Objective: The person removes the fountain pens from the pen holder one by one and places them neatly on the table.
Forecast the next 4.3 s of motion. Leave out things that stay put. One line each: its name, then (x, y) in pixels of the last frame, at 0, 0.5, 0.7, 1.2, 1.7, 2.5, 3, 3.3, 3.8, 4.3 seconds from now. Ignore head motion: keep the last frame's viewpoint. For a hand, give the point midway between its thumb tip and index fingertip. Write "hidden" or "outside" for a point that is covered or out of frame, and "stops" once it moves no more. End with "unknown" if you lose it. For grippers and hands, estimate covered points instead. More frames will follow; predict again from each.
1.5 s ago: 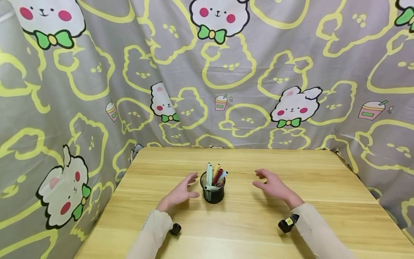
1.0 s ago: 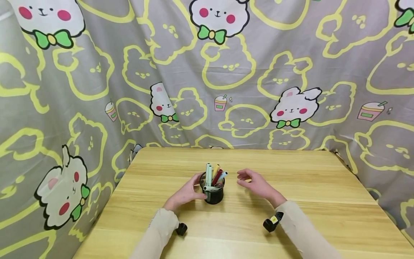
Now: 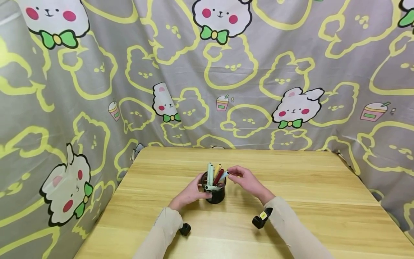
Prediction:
light blue fountain pen: (223, 178) (223, 178) (223, 178) (222, 178) (223, 176) (227, 170) (230, 167) (233, 164) (247, 157) (255, 167)
right hand: (228, 175) (226, 176) (225, 177) (224, 177) (226, 173) (233, 162) (237, 157) (241, 153) (258, 146) (262, 154)

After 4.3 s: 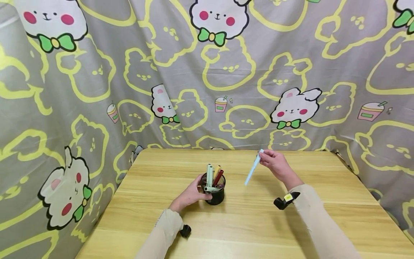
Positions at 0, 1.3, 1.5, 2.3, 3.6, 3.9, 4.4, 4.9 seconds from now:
light blue fountain pen: (254, 168) (255, 183) (253, 184) (252, 188) (254, 191) stops
right hand: (261, 155) (255, 169) (253, 169) (250, 173) (248, 176) (249, 176) (248, 181) (248, 180)

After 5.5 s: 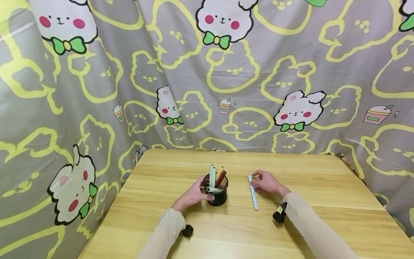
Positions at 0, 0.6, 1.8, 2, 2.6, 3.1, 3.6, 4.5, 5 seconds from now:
dark red fountain pen: (223, 187) (223, 187) (223, 187) (223, 187) (222, 188) (223, 187) (223, 186) (228, 178) (234, 173)
right hand: (252, 180) (247, 177) (227, 189) (225, 190) (223, 190) (223, 190) (224, 186) (234, 172) (242, 165)

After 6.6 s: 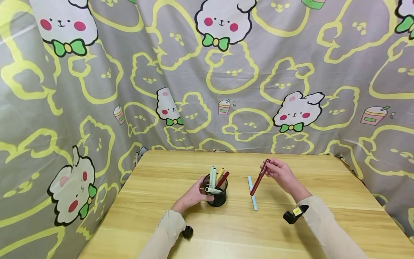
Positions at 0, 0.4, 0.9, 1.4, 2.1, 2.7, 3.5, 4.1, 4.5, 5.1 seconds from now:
dark red fountain pen: (259, 178) (265, 183) (268, 189) (266, 192) (262, 193) stops
right hand: (267, 166) (269, 169) (267, 176) (265, 179) (259, 178) stops

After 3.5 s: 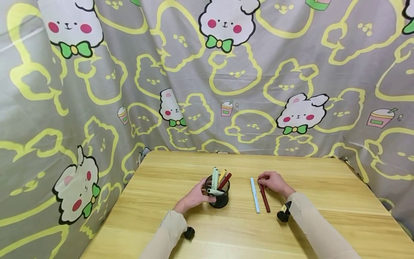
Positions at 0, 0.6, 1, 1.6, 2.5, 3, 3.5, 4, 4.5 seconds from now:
right hand: (259, 181) (260, 181) (260, 181) (260, 181) (261, 180) (259, 176) (242, 177) (230, 177) (228, 178)

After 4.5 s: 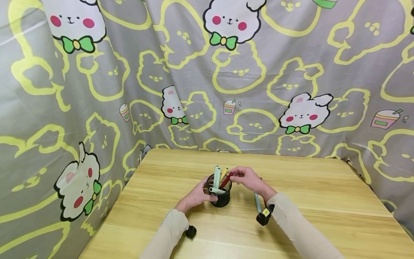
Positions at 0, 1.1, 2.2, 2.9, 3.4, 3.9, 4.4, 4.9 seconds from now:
dark red fountain pen: (226, 181) (225, 181) (226, 181) (227, 181) (229, 177) (232, 175) (238, 169) (246, 169)
right hand: (230, 177) (230, 177) (232, 175) (233, 174) (238, 168) (243, 163) (251, 158) (261, 156)

